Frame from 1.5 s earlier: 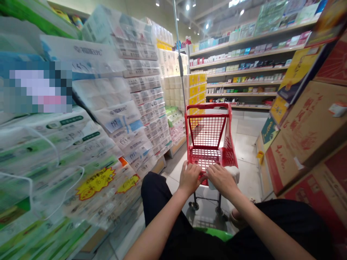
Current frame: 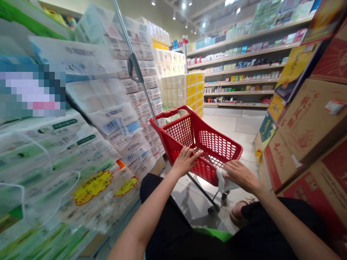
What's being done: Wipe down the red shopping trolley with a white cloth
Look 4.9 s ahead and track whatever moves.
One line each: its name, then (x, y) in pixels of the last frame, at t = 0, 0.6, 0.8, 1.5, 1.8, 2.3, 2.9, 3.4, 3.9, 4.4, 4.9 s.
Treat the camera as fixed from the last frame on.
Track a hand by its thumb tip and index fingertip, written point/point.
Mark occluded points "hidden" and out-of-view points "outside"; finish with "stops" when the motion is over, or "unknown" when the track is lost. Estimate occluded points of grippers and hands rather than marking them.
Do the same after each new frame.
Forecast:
red shopping trolley: (196, 148) (196, 147) (196, 146) (201, 151) (202, 151) (201, 151) (200, 151) (201, 150) (200, 149) (197, 149) (192, 147)
white cloth: (222, 178) (218, 168) (224, 167) (195, 160) (203, 161) (234, 165) (206, 162) (234, 169) (196, 159) (203, 161) (219, 174)
left hand: (197, 161)/(202, 151) (202, 165)/(209, 152) (191, 156)/(196, 146) (189, 157)/(190, 145) (191, 160)/(193, 147) (192, 160)/(190, 152) (186, 159)/(188, 152) (187, 158)/(186, 150) (195, 162)/(200, 150) (198, 156)/(197, 152) (217, 171)/(219, 165)
right hand: (223, 175)/(225, 172) (218, 163)/(221, 164) (224, 162)/(226, 162) (196, 154)/(198, 154) (204, 156)/(207, 157) (233, 161)/(236, 160) (207, 158)/(211, 159) (236, 165)/(238, 164) (198, 159)/(193, 152) (241, 167)/(242, 169) (225, 175)/(224, 174)

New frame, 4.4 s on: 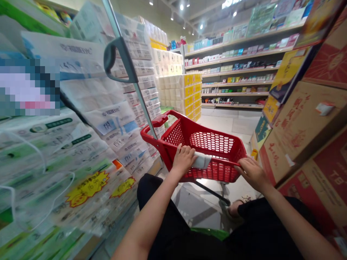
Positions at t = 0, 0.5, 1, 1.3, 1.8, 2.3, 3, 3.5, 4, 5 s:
red shopping trolley: (195, 149) (190, 147) (188, 149) (191, 149) (200, 151) (202, 147) (200, 145) (200, 147) (198, 145) (195, 148)
white cloth: (201, 160) (217, 174) (189, 162) (189, 164) (189, 161) (207, 182) (197, 173) (208, 178) (197, 178) (216, 184)
left hand: (196, 156)/(195, 152) (214, 170)/(216, 165) (182, 157)/(185, 151) (183, 158)/(186, 152) (184, 159)/(189, 151) (204, 185)/(207, 174) (206, 179)/(206, 167) (200, 179)/(205, 168) (190, 167)/(193, 165) (190, 174)/(186, 178)
right hand: (238, 167)/(239, 168) (222, 174)/(221, 173) (220, 175)/(220, 175) (220, 182)/(219, 178) (222, 189)/(221, 182) (215, 181)/(214, 178) (214, 174)/(213, 172) (220, 172)/(217, 170) (196, 172)/(197, 170) (217, 177)/(208, 173)

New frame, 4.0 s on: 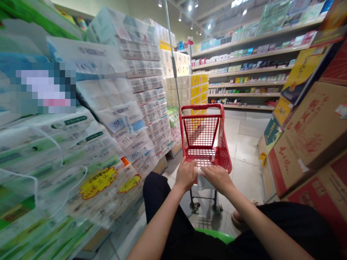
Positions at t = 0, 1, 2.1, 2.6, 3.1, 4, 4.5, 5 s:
white cloth: (204, 179) (223, 185) (223, 163) (225, 175) (221, 178) (224, 177) (222, 185) (206, 180)
left hand: (197, 168)/(199, 165) (197, 174)/(192, 178) (199, 179)/(193, 181) (200, 181)/(194, 180) (211, 183)/(208, 172) (215, 183)/(213, 170) (217, 183)/(219, 173) (203, 177)/(208, 174)
right hand: (202, 173)/(203, 171) (224, 179)/(215, 175) (229, 161)/(222, 158) (227, 175)/(223, 172) (205, 180)/(200, 175) (211, 178)/(208, 177) (229, 173)/(224, 170) (227, 175)/(222, 169)

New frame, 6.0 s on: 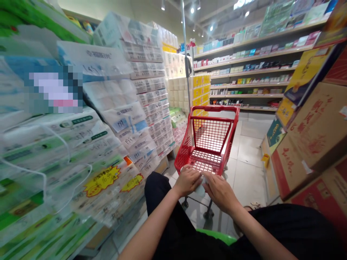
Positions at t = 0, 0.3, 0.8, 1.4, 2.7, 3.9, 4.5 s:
red shopping trolley: (208, 147) (213, 147) (225, 147) stops
white cloth: (200, 188) (189, 178) (199, 174) (196, 180) (207, 171) (244, 155) (206, 167)
left hand: (201, 179)/(201, 178) (189, 170)/(190, 173) (214, 184)/(210, 169) (191, 163)/(194, 158) (198, 172)/(194, 172) (191, 167)/(187, 168) (190, 169)/(186, 169)
right hand: (204, 184)/(201, 174) (212, 175)/(208, 164) (213, 171)/(207, 162) (192, 175)/(191, 169) (207, 166)/(209, 164) (246, 152)/(243, 147) (206, 164)/(206, 160)

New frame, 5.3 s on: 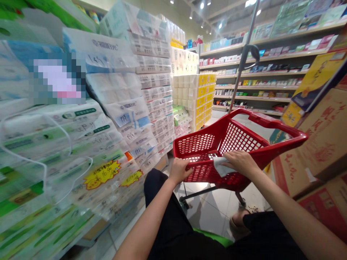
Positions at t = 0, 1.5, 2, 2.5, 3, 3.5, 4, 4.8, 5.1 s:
white cloth: (223, 166) (203, 168) (201, 169) (217, 163) (185, 166) (210, 160) (187, 165) (206, 166) (218, 165)
left hand: (191, 169)/(190, 167) (196, 169)/(193, 156) (193, 165)/(196, 163) (214, 161)/(212, 158) (182, 163)/(183, 158) (211, 162)/(211, 154) (182, 163)/(183, 158) (195, 160)/(197, 155) (195, 163)/(196, 159)
right hand: (222, 162)/(227, 159) (202, 163)/(204, 162) (225, 160)/(225, 158) (219, 157)/(221, 159) (212, 159)/(213, 155) (209, 160)/(212, 154) (209, 161)/(210, 152) (201, 160)/(198, 154) (210, 160)/(210, 159)

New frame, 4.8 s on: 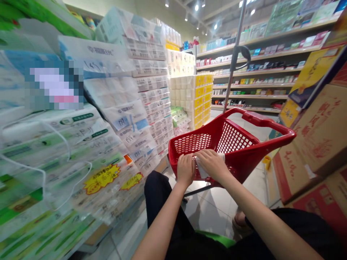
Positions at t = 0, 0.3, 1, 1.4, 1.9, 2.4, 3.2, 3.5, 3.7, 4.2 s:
white cloth: (205, 166) (217, 164) (234, 155) (240, 149) (250, 148) (206, 163) (198, 165) (219, 165) (225, 160) (200, 167)
left hand: (194, 161)/(195, 155) (194, 163)/(195, 159) (194, 165)/(192, 165) (194, 166)/(191, 168) (195, 166)/(192, 169) (194, 166)/(193, 168) (192, 167)/(192, 157) stops
right hand: (199, 161)/(196, 154) (209, 160)/(209, 159) (240, 161)/(233, 152) (252, 160)/(244, 153) (250, 159)/(249, 152) (210, 172)/(202, 166) (195, 177)/(187, 171) (223, 171)/(218, 161) (223, 169)/(223, 158) (205, 178)/(198, 168)

